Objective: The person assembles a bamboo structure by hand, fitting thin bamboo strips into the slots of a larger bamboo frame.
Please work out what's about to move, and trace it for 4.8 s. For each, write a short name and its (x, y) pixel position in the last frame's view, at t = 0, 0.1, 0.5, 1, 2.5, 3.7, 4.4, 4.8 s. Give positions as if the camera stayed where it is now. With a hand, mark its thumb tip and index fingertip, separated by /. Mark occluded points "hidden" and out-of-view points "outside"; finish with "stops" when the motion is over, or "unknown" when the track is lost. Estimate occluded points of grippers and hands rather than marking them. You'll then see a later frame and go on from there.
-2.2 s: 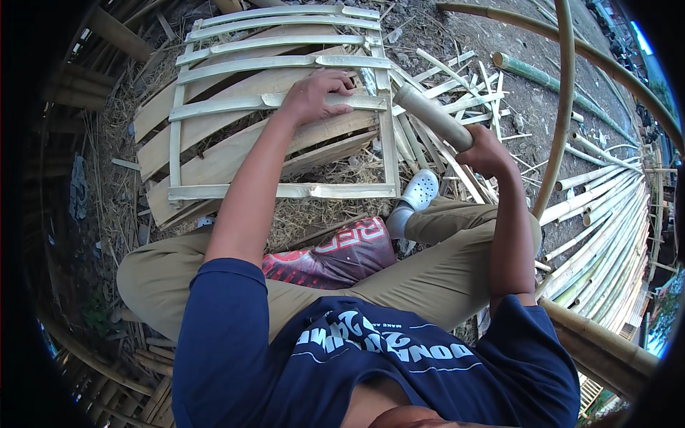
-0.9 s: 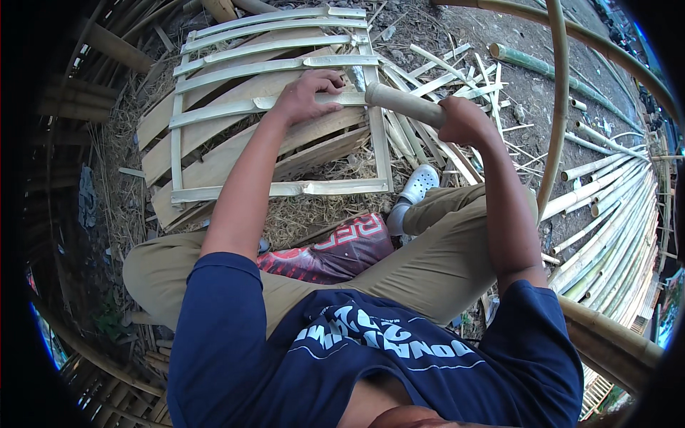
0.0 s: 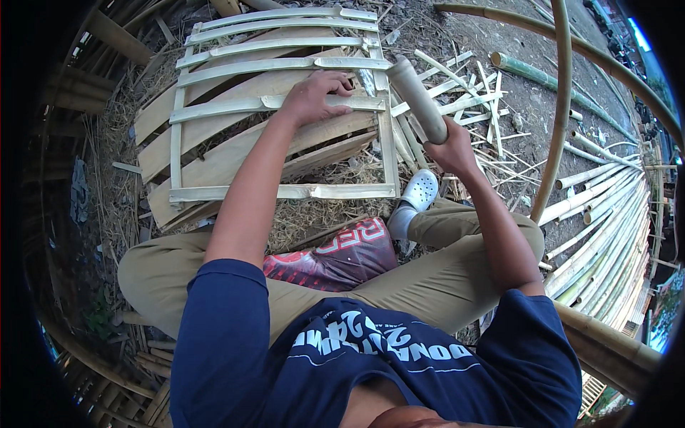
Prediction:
short thick bamboo tube: (418, 101) (437, 97) (405, 111) (406, 109) (407, 101) (406, 99) (382, 104) (420, 70)
left hand: (346, 110)/(342, 97) (348, 111)/(344, 97) (346, 111)/(343, 98) (346, 111)/(343, 98) (353, 107)/(351, 92) (351, 100)/(351, 81) (347, 108)/(349, 92) (349, 102)/(351, 85)
right hand: (428, 145)/(431, 130) (430, 140)/(436, 127) (418, 150)/(425, 138) (414, 152)/(421, 137) (398, 141)/(399, 130) (394, 143)/(395, 129) (380, 146)/(384, 136) (385, 106)/(408, 100)

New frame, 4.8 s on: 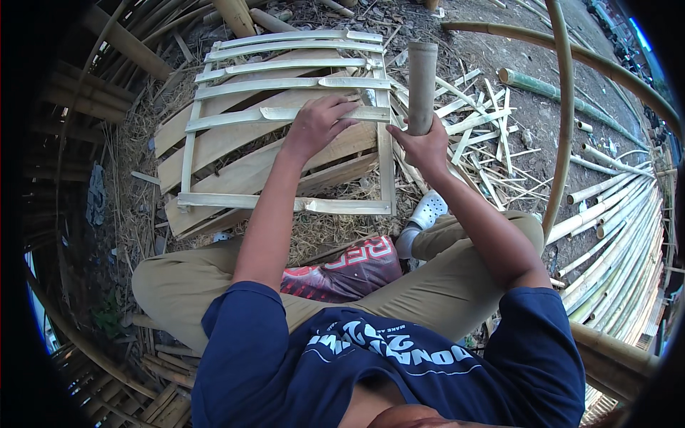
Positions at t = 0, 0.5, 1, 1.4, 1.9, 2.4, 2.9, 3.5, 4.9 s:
short thick bamboo tube: (421, 91) (395, 78) (379, 85) (406, 100) (404, 100) (391, 89) (396, 89) (415, 102) (408, 123)
right hand: (389, 127)/(411, 120) (375, 123)/(398, 106) (379, 129)/(394, 106) (389, 131)/(397, 120) (385, 132)/(398, 121) (381, 130)/(399, 119) (382, 128)/(402, 117) (397, 125)/(404, 120) (433, 160)/(437, 147)

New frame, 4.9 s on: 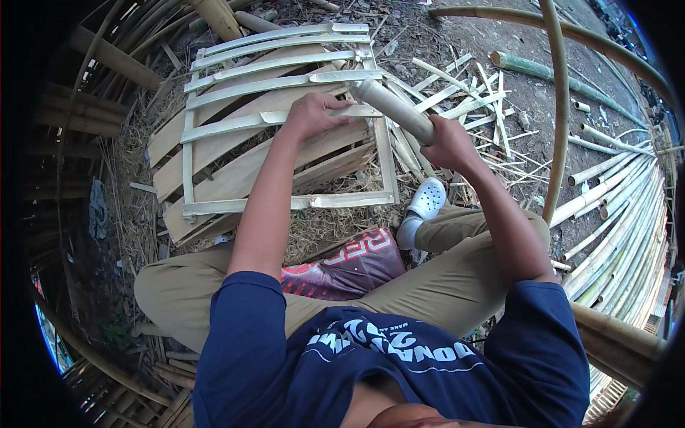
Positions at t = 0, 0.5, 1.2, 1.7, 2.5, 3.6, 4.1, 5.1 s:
short thick bamboo tube: (397, 111) (387, 115) (374, 119) (391, 129) (390, 113) (387, 129) (388, 129) (400, 107)
slatted bamboo frame: (281, 119) (279, 119) (264, 122) (264, 121) (266, 121) (268, 125) (270, 125) (280, 122)
left hand: (352, 123)/(346, 105) (351, 123)/(346, 104) (333, 129)/(331, 110) (331, 132)/(331, 110) (330, 132)/(329, 110) (331, 133)/(332, 111) (331, 133)/(332, 112) (353, 125)/(353, 109)
right hand: (426, 147)/(429, 134) (392, 156)/(392, 146) (387, 159)/(386, 147) (429, 155)/(431, 137) (422, 150)/(425, 132) (420, 159)/(423, 142) (416, 160)/(424, 145) (416, 150)/(420, 136)

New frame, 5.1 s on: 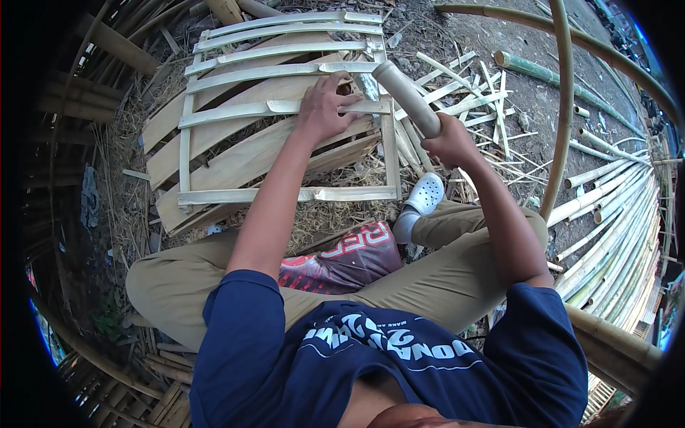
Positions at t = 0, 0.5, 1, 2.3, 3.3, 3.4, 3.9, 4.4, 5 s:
short thick bamboo tube: (409, 101) (414, 105) (416, 103) (427, 105) (422, 65) (410, 107) (412, 114) (407, 109) (411, 79)
slatted bamboo frame: (285, 108) (287, 103) (286, 98) (286, 97) (286, 101) (288, 97) (286, 93) (286, 89) (288, 96)
left hand: (360, 115)/(361, 99) (385, 130)/(369, 138) (367, 91)/(404, 122) (402, 136)/(404, 138) (396, 144)/(398, 145) (398, 145)/(400, 145) (393, 148)/(395, 146) (389, 144)/(393, 139) (389, 148)/(391, 146)
right hand: (423, 145)/(427, 131) (408, 141)/(406, 132) (413, 144)/(409, 131) (465, 133)/(463, 116) (439, 123)/(445, 107) (441, 125)/(445, 111) (439, 140)/(447, 125) (438, 140)/(447, 125) (444, 122)/(447, 108)

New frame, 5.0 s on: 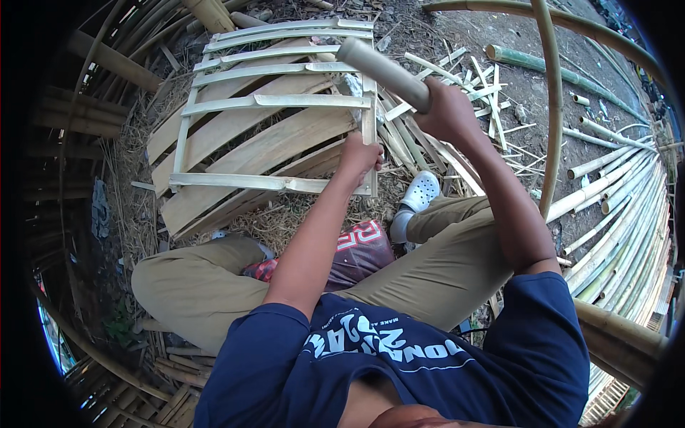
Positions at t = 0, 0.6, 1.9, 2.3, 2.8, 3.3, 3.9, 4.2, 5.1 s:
short thick bamboo tube: (386, 76) (387, 104) (425, 40) (408, 90) (408, 89) (399, 93) (400, 94) (399, 92) (393, 71)
slatted bamboo frame: (275, 103) (279, 93) (313, 53) (290, 89) (290, 95) (289, 96) (287, 98) (287, 96) (286, 93)
left hand: (375, 145)/(377, 144) (378, 146)/(381, 146) (325, 69)/(327, 81) (386, 126)/(384, 135) (376, 116)/(357, 103) (362, 106)/(361, 91) (362, 107)/(362, 93) (371, 114)/(363, 90) (391, 139)/(357, 85)
right hand: (423, 115)/(426, 101) (423, 129)/(429, 116) (449, 91)/(451, 77) (441, 127)/(443, 112) (437, 122)/(439, 110) (388, 127)/(390, 120) (382, 124)/(389, 118) (384, 121)/(391, 115) (390, 99)/(394, 90)

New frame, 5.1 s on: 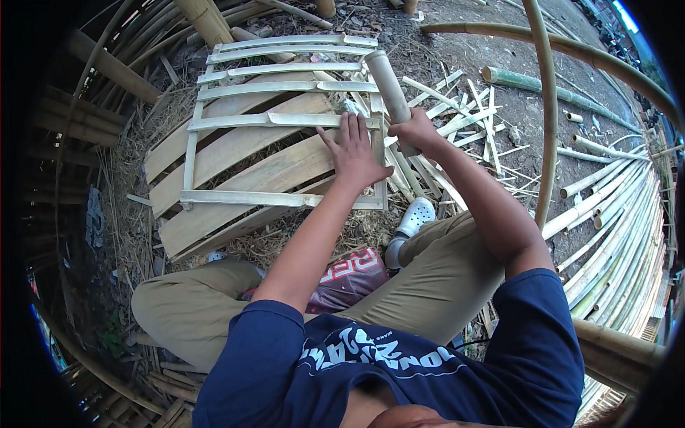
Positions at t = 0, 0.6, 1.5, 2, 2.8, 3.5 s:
short thick bamboo tube: (393, 101) (393, 111) (389, 114) (405, 90) (386, 101) (381, 88)
slatted bamboo frame: (286, 121) (287, 123) (285, 124) (284, 103) (278, 110) (258, 117)
left hand: (389, 170)/(357, 115) (387, 155)/(358, 116) (382, 156)/(360, 124) (377, 150)/(356, 117) (200, 171)/(180, 177) (167, 191)/(162, 191)
right hand: (389, 130)/(394, 120) (382, 139)/(386, 137) (380, 141)/(382, 137) (388, 115)/(390, 108) (375, 129)/(381, 121) (367, 123)/(374, 111)

